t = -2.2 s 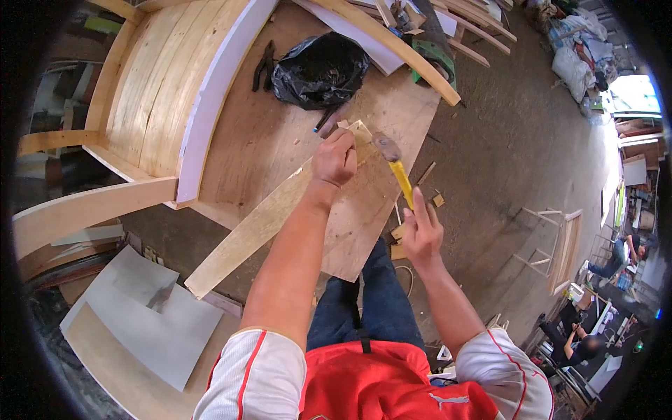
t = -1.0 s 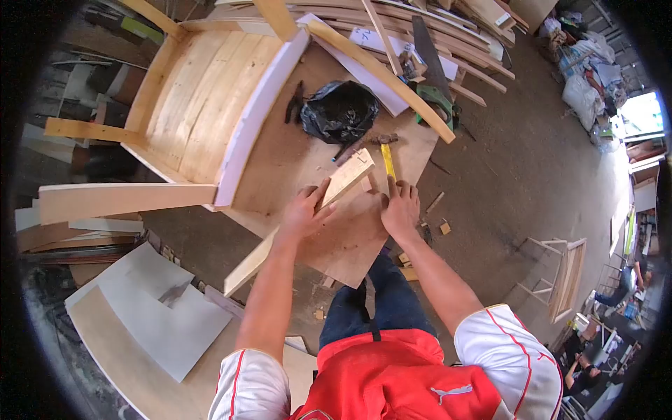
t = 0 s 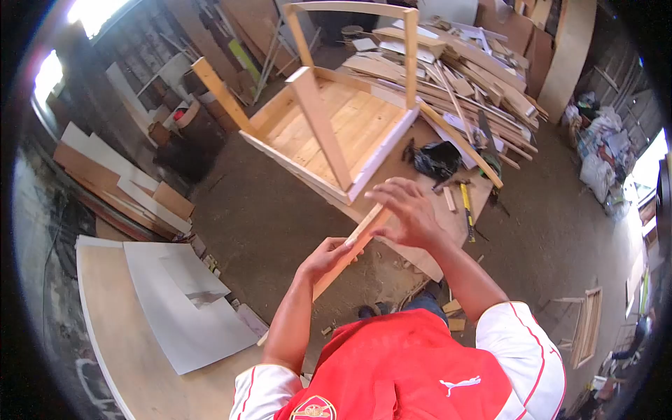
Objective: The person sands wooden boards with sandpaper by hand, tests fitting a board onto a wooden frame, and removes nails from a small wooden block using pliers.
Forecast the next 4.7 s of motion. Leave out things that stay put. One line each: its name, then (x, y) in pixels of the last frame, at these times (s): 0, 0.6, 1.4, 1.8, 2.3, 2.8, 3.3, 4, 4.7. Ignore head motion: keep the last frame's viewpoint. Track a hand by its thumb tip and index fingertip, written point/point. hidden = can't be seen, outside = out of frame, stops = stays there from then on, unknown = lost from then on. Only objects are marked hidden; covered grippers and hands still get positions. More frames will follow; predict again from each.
long curved wooden board: (338, 260) (254, 254) (217, 130) (202, 110) (229, 92) (237, 112) (265, 138) (292, 127) (298, 134)
left hand: (354, 243)/(362, 246) (303, 259)/(303, 232) (196, 118)/(185, 106) (156, 99)/(153, 102) (186, 80)/(190, 77) (203, 94)/(205, 91) (252, 104)/(252, 99) (266, 91)/(256, 89) (278, 115)/(270, 106)
right hand: (374, 229)/(371, 193) (314, 253)/(309, 229) (268, 141)/(262, 115) (251, 123)/(238, 103) (272, 106)/(257, 84) (272, 131)/(262, 104) (258, 173)/(263, 146) (304, 144)/(312, 131) (317, 150)/(326, 139)

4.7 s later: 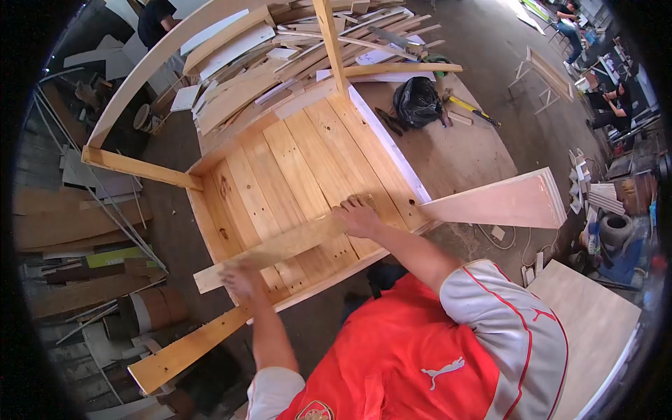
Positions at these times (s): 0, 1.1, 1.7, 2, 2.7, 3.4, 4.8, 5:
long curved wooden board: (289, 244) (300, 239) (300, 239) (300, 239) (300, 239) (300, 239) (271, 250) (245, 258)
folded dark sandpaper: (446, 115) (446, 115) (446, 115) (446, 115) (442, 107) (461, 138) hidden hidden
left hand: (243, 260)/(223, 266) (468, 236)/(460, 226) (471, 130)/(458, 124) (462, 119)/(446, 114) (444, 105)/(423, 100) (453, 134)/(462, 140) (261, 284)/(266, 279) (217, 287)/(220, 276)
right hand: (346, 227)/(337, 209) (460, 238)/(455, 224) (470, 127)/(468, 116) (461, 117)/(455, 107) (447, 106)/(445, 99) (463, 137)/(459, 129) (305, 253)/(289, 227) (306, 254)/(289, 225)

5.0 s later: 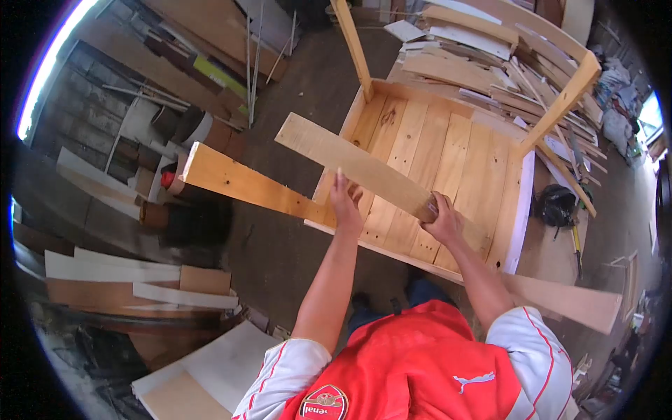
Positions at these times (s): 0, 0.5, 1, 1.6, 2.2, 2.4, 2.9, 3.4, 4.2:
long curved wooden board: (378, 178) (336, 226) (278, 308) outside (519, 411) (565, 381) (591, 353) (590, 363) (566, 373)
folded dark sandpaper: hidden (440, 297) (438, 350) (434, 417) (507, 404) (536, 393) (596, 359) (588, 341) (570, 333)
left hand: (341, 174)/(345, 170) (231, 236)/(279, 185) (199, 306)/(237, 256) outside/(384, 417) outside/(549, 397) (555, 408)/(590, 362) (593, 374)/(607, 332) (591, 387)/(601, 348) (560, 402)/(566, 367)
right hand: (423, 222)/(435, 192) (418, 298)/(451, 284) (425, 356)/(442, 349) outside (499, 411)/(512, 408) (531, 400)/(544, 395) (587, 372)/(604, 366) (585, 351)/(596, 338) (570, 342)/(579, 329)

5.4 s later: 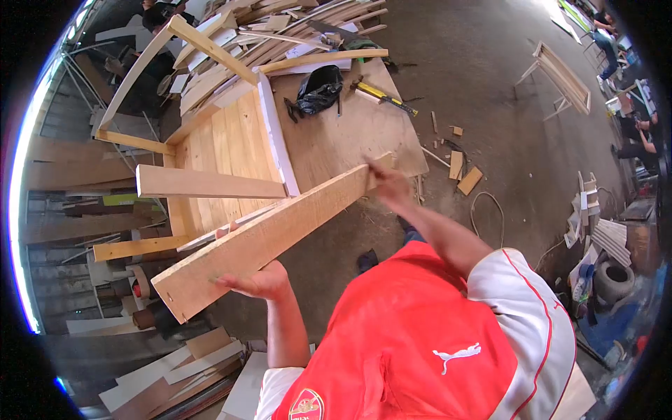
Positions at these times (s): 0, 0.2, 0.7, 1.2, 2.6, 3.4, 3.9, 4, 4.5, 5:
long curved wooden board: (281, 231) (283, 230) (284, 226) (282, 220) (281, 213) (283, 217) (282, 218) (280, 218) (272, 231) (268, 236)
folded dark sandpaper: (371, 166) (365, 167) (387, 157) (383, 159) (383, 159) (388, 168) (354, 184) (339, 189) (345, 194) (317, 215)
left hand: (214, 282)/(215, 233) (218, 285)/(213, 243) (214, 283)/(209, 241) (207, 278)/(207, 235) (203, 268)/(199, 225) (207, 276)/(210, 230) (211, 275)/(231, 234) (209, 274)/(229, 230) (224, 277)/(242, 233) (224, 275)/(246, 235)
right hand: (372, 178)/(364, 162) (372, 174)/(361, 161) (387, 167)/(379, 153) (388, 167)/(381, 152) (390, 169)/(380, 154) (390, 176)/(383, 167) (368, 194)/(357, 179) (356, 199)/(344, 180) (351, 203)/(341, 184) (323, 225)/(312, 201)

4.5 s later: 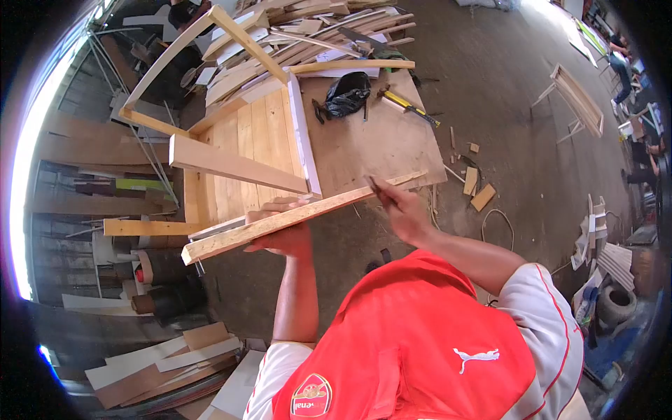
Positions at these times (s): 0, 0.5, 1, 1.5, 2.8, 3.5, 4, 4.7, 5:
long curved wooden board: (304, 212) (301, 216) (299, 211) (292, 170) (259, 236) (274, 255) (277, 249) (275, 217) (280, 197)
folded dark sandpaper: (374, 187) (350, 201) (336, 191) (345, 142) (272, 231) (243, 277) (311, 221) (342, 176) (339, 163)
left hand: (251, 252)/(274, 212) (251, 250)/(277, 214) (251, 246)/(264, 199) (249, 202)/(270, 154) (257, 226)/(247, 231) (259, 265)/(252, 254) (262, 266)/(255, 250) (255, 239)/(248, 218) (248, 222)/(249, 199)
right hand: (379, 196)/(372, 178) (354, 212)/(346, 187) (353, 213)/(344, 183) (352, 165)/(348, 135) (280, 242)/(266, 222) (262, 294)/(246, 279) (315, 227)/(307, 213) (341, 180)/(335, 165) (346, 175)/(337, 163)

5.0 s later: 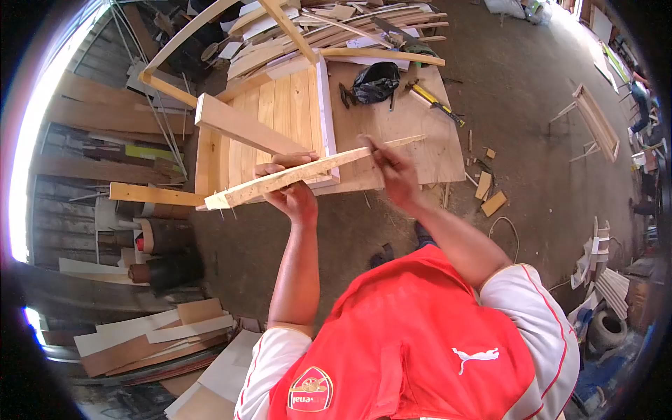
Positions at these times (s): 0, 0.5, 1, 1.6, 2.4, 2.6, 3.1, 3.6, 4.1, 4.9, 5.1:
long curved wooden board: (315, 168) (317, 149) (316, 151) (325, 152) (320, 146) (321, 153) (318, 130) (309, 128) (304, 134) (309, 148) (307, 149)
folded dark sandpaper: (370, 145) (388, 137) (384, 138) (403, 137) (413, 140) (404, 144) (410, 146) (404, 134) (355, 112) (386, 124) (372, 122)
left hand: (279, 189)/(280, 166) (281, 165)/(282, 150) (283, 166)/(275, 151) (269, 161)/(276, 153) (268, 176)/(263, 137) (295, 198)/(260, 139) (273, 145)/(257, 109) (303, 129)/(268, 98) (283, 132)/(265, 118) (279, 158)/(264, 139) (277, 158)/(260, 140)
right hand: (376, 158)/(368, 145) (391, 143)/(385, 132) (387, 146)/(383, 134) (406, 142)/(400, 133) (416, 142)/(412, 135) (409, 148)/(403, 139) (412, 150)/(407, 140) (407, 139)/(403, 127) (363, 125)/(356, 108) (388, 129)/(383, 122) (380, 128)/(373, 116)

